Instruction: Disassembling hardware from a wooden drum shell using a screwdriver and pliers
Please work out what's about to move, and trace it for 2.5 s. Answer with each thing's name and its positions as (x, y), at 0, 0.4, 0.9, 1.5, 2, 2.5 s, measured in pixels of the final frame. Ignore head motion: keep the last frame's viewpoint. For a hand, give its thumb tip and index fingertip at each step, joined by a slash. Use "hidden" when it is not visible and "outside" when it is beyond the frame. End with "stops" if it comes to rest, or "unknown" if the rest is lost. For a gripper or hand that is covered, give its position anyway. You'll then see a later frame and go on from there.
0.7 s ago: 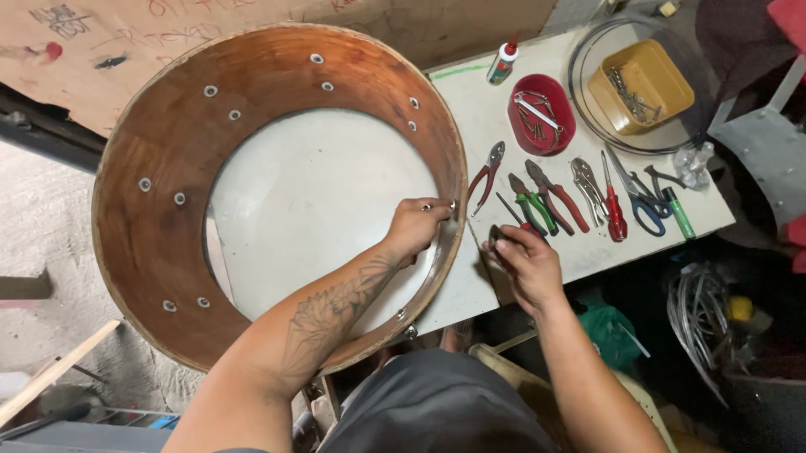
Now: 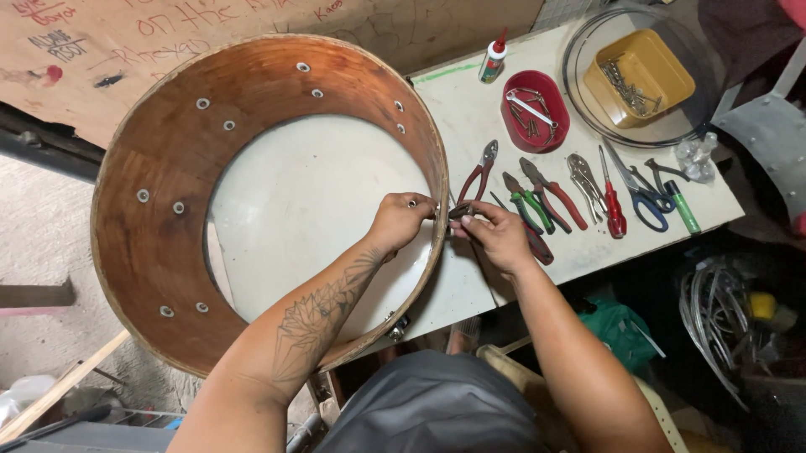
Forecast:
small metal drum lug: (458, 211) (457, 198) (459, 197) (456, 194) (454, 204) (451, 209)
left hand: (433, 207)/(434, 204) (432, 209)/(434, 204) (434, 203)/(436, 202) (453, 232)/(436, 211) (451, 228)/(435, 209) (450, 226)/(426, 220)
right hand: (463, 220)/(465, 203) (460, 208)/(464, 190) (460, 209)/(460, 188) (456, 193)/(463, 180) (462, 198)/(454, 191) (451, 216)/(451, 211)

